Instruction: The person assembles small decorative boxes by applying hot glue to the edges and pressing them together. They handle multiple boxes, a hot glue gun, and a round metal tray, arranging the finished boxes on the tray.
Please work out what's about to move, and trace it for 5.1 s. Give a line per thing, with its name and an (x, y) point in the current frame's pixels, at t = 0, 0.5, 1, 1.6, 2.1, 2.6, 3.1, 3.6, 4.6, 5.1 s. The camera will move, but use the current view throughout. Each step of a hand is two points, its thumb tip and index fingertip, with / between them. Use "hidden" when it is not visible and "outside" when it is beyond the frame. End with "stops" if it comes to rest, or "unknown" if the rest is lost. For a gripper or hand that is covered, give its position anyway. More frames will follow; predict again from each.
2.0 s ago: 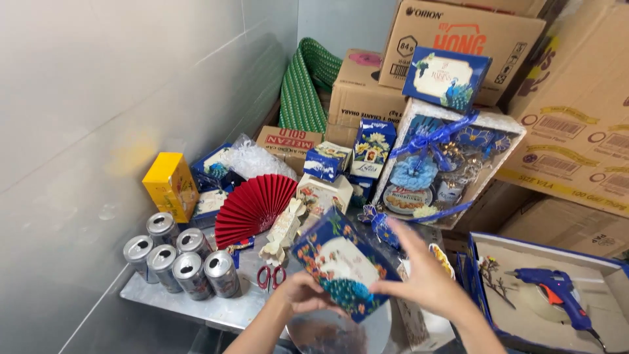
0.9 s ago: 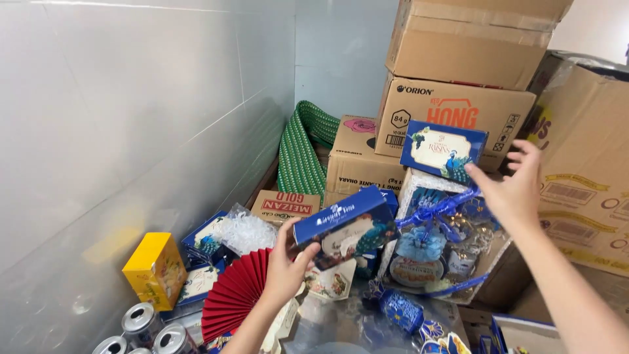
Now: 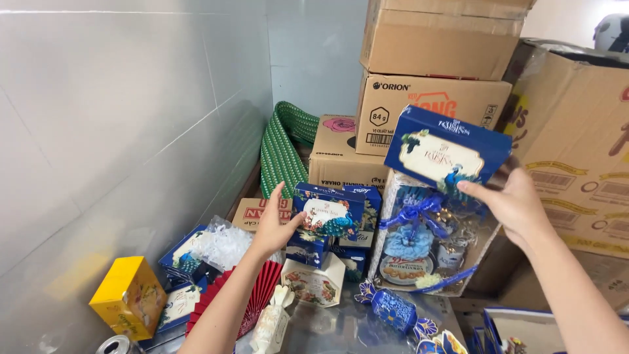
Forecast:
blue peacock raisins box: (447, 155) (348, 342) (347, 353) outside outside outside outside (354, 347) outside outside
left hand: (308, 220)/(287, 187) outside/(313, 311) outside/(318, 343) outside/(294, 333) outside outside outside/(311, 347) outside/(343, 332) outside outside
right hand: (456, 189)/(476, 163) outside/(391, 322) outside outside/(404, 332) outside/(350, 329) outside/(353, 337) outside/(366, 337) outside outside outside

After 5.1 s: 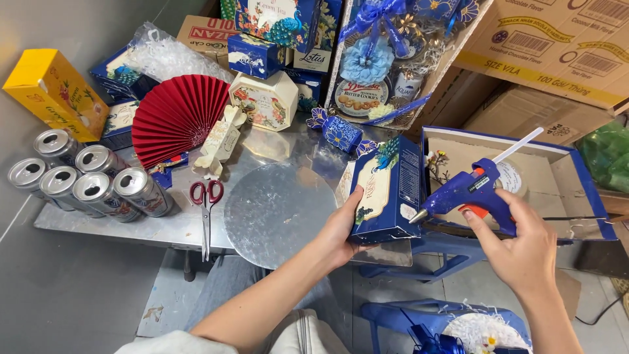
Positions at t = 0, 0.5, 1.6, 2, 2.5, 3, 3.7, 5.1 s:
blue peacock raisins box: (386, 191) (387, 193) (398, 199) (402, 197) (402, 201) (409, 210) (419, 223) (408, 213)
blue hot glue gun: (472, 191) (478, 191) (495, 191) (490, 199) (495, 201) (508, 195) (531, 189) (515, 198)
left hand: (362, 187)/(372, 203) (364, 189)/(374, 204) (376, 194)/(387, 208) (379, 189)/(387, 203) (380, 193)/(388, 208) (386, 200)/(390, 211) (396, 207)/(402, 219) (385, 202)/(392, 213)
right hand: (469, 217)/(495, 192) (479, 215)/(499, 194) (485, 220)/(523, 195) (487, 226)/(512, 201) (497, 225)/(516, 204) (512, 217)/(536, 197) (511, 216)/(555, 197) (519, 222)/(545, 201)

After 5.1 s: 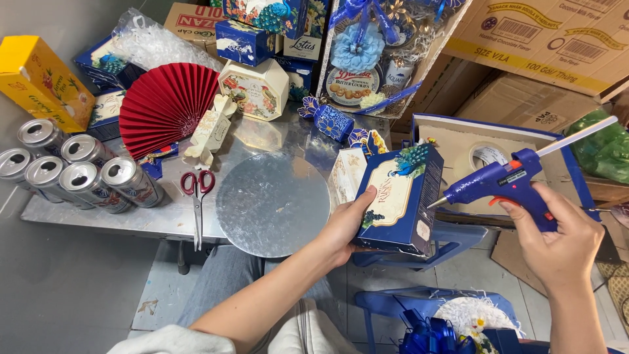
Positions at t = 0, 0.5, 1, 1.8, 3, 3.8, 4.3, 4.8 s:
blue peacock raisins box: (397, 200) (401, 216) (329, 181) (353, 188) (355, 191) (355, 193) (350, 192) (282, 187)
blue hot glue gun: (501, 183) (520, 169) (455, 198) (465, 210) (463, 216) (466, 214) (466, 213) (468, 208)
left hand: (374, 188)/(381, 199) (375, 198)/(382, 214) (310, 180)/(324, 193) (327, 186)/(342, 200) (332, 190)/(346, 202) (332, 191)/(345, 204) (326, 190)/(339, 203) (265, 180)/(251, 187)
right hand: (504, 206)/(529, 185) (505, 188)/(540, 176) (447, 210)/(462, 201) (435, 232)/(434, 211) (431, 240)/(427, 219) (432, 232)/(439, 231) (436, 232)/(430, 213) (438, 229)/(434, 216)

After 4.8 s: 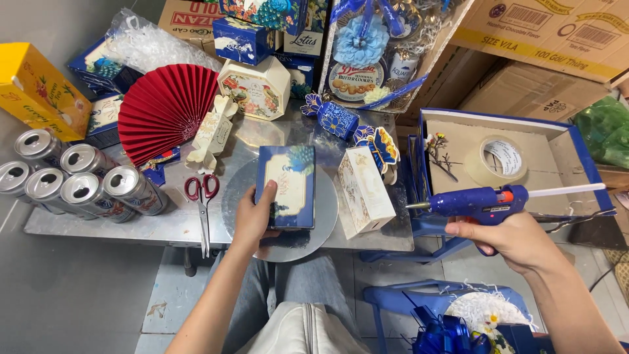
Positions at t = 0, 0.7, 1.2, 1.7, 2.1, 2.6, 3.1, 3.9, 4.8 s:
blue peacock raisins box: (286, 187) (280, 201) (280, 201) (280, 201) (280, 201) (280, 201) (280, 185) (279, 162) (278, 161)
blue hot glue gun: (480, 204) (460, 208) (461, 211) (493, 195) (495, 181) (490, 178) (498, 188) (513, 187) (498, 149)
left hand: (269, 181)/(255, 188) (360, 219)/(361, 201) (338, 212)/(323, 202) (208, 214)/(214, 213) (165, 214)/(167, 220) (258, 216)/(252, 192) (282, 212)/(268, 168) (262, 196)/(293, 179) (272, 200)/(276, 163)
right hand: (449, 226)/(445, 213) (436, 231)/(441, 234) (436, 233)/(434, 226) (463, 212)/(467, 214) (471, 193)/(477, 194) (466, 187)/(465, 188) (469, 194)/(466, 202) (488, 194)/(486, 199) (484, 158)/(495, 168)

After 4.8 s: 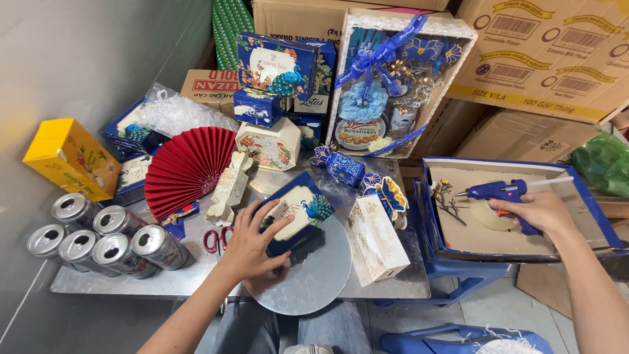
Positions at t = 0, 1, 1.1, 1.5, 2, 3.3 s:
blue peacock raisins box: (293, 213) (303, 186) (303, 192) (297, 201) stops
left hand: (288, 252)/(292, 218) (258, 228)/(272, 212) (259, 240)/(263, 221) (278, 294)/(272, 250) (277, 296)/(272, 251) (259, 290)/(249, 292)
right hand: (488, 203)/(501, 212) (322, 198)/(324, 170) (322, 201)/(325, 174) (318, 206)/(318, 181) (325, 209)/(324, 182) (381, 232)/(380, 225)

